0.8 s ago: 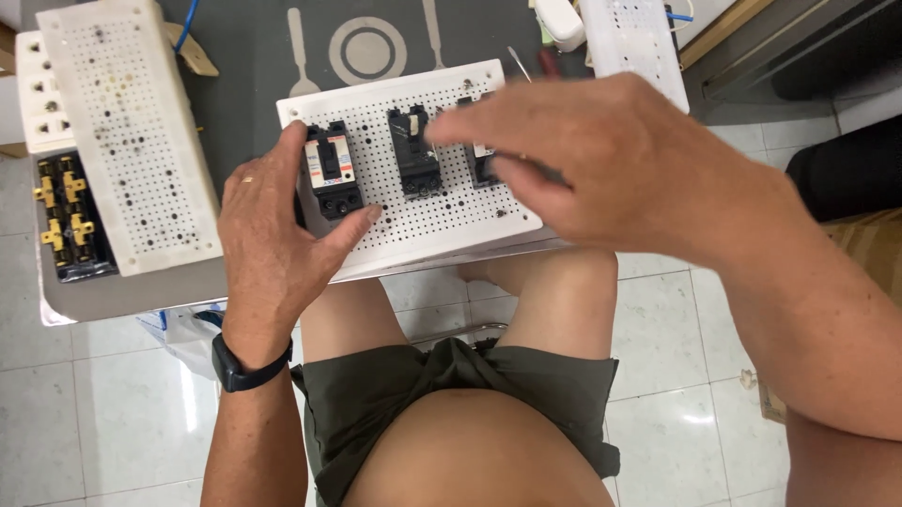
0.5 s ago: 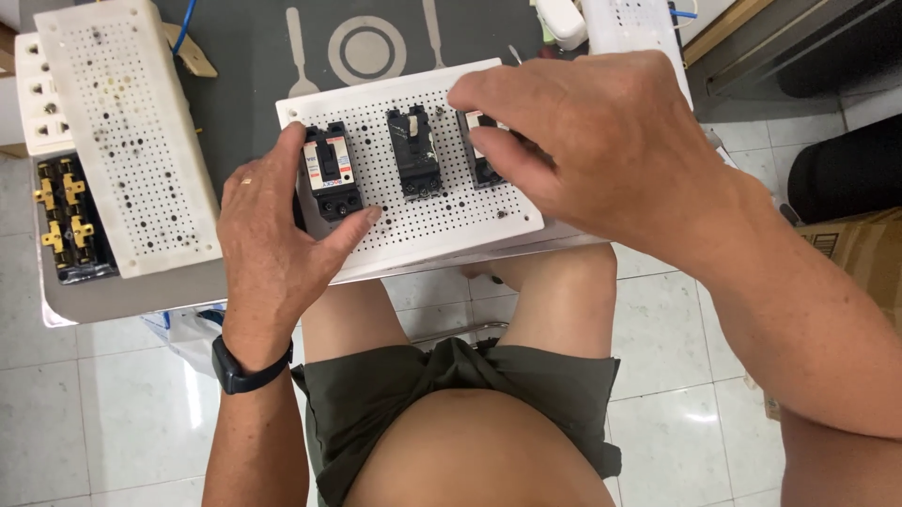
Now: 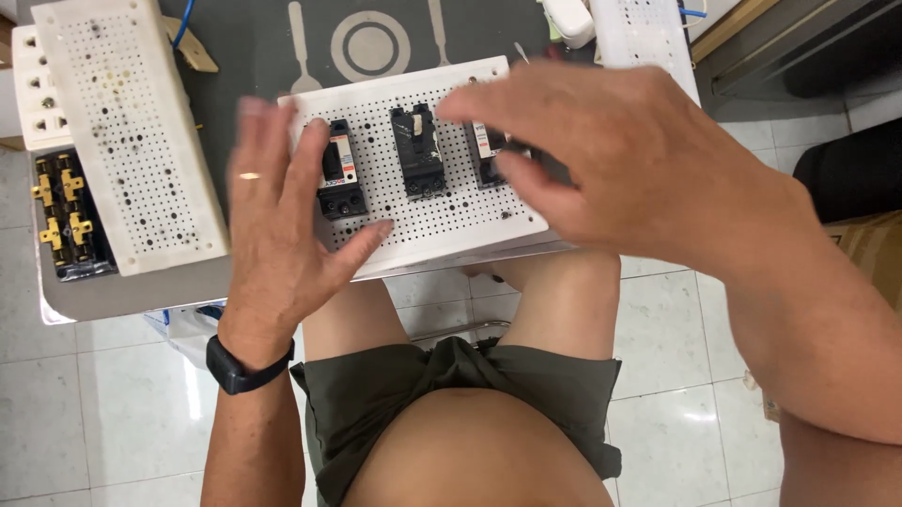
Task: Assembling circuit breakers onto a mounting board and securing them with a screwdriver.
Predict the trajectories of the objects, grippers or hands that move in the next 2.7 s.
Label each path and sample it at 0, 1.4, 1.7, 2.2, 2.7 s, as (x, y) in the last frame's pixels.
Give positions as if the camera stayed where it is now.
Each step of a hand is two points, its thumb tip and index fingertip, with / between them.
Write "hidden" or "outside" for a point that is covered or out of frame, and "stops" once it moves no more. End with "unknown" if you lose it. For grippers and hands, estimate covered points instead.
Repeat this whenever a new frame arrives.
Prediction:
left hand: (392, 217)/(321, 120) (387, 193)/(324, 116) stops
right hand: (510, 139)/(451, 112) (501, 105)/(471, 97) (510, 156)/(421, 141) (488, 141)/(447, 125) (467, 123)/(502, 129)

